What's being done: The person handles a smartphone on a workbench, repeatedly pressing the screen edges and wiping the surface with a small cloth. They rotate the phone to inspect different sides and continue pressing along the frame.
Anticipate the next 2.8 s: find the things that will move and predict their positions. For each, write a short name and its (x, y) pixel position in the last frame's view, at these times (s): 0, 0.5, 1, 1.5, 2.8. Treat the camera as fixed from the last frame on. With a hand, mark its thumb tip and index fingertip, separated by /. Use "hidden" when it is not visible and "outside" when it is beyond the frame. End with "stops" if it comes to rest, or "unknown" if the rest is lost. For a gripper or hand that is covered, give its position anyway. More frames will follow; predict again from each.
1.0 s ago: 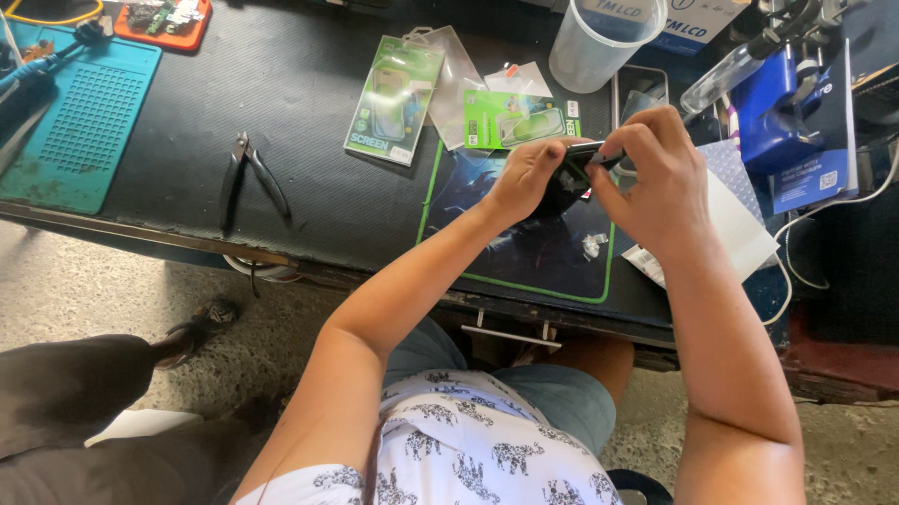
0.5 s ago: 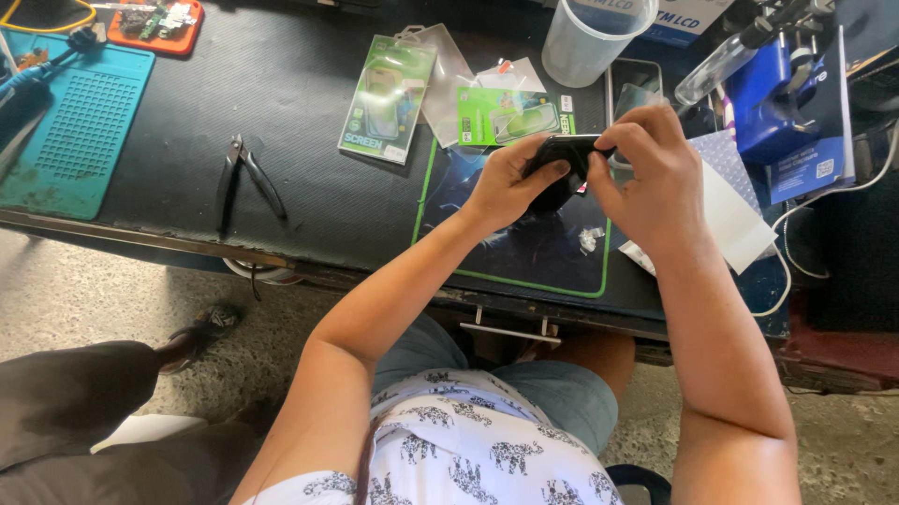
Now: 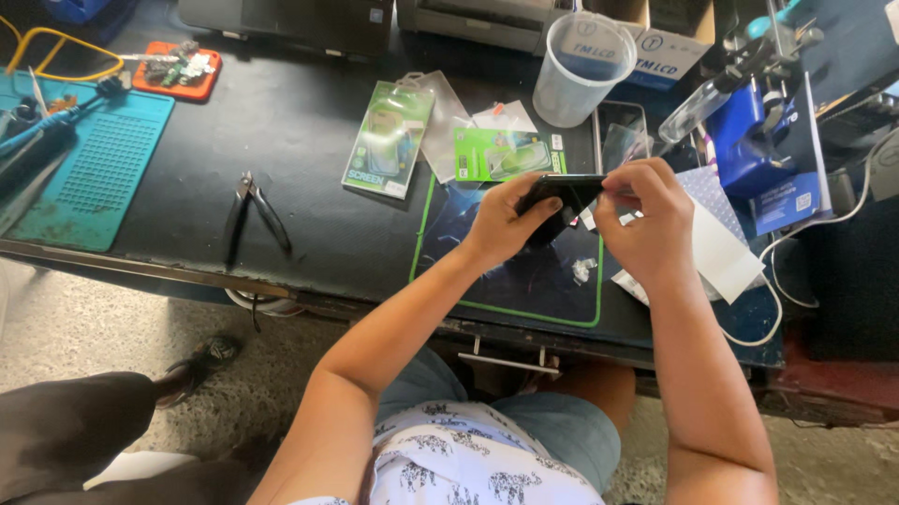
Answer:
left hand: (560, 202)/(563, 181) (594, 218)/(544, 152) (584, 209)/(580, 171) (583, 208)/(578, 170) (564, 195)/(575, 178)
right hand: (607, 193)/(609, 179) (608, 199)/(608, 186) (603, 194)/(604, 183) (611, 204)/(610, 161) (576, 245)/(561, 190)

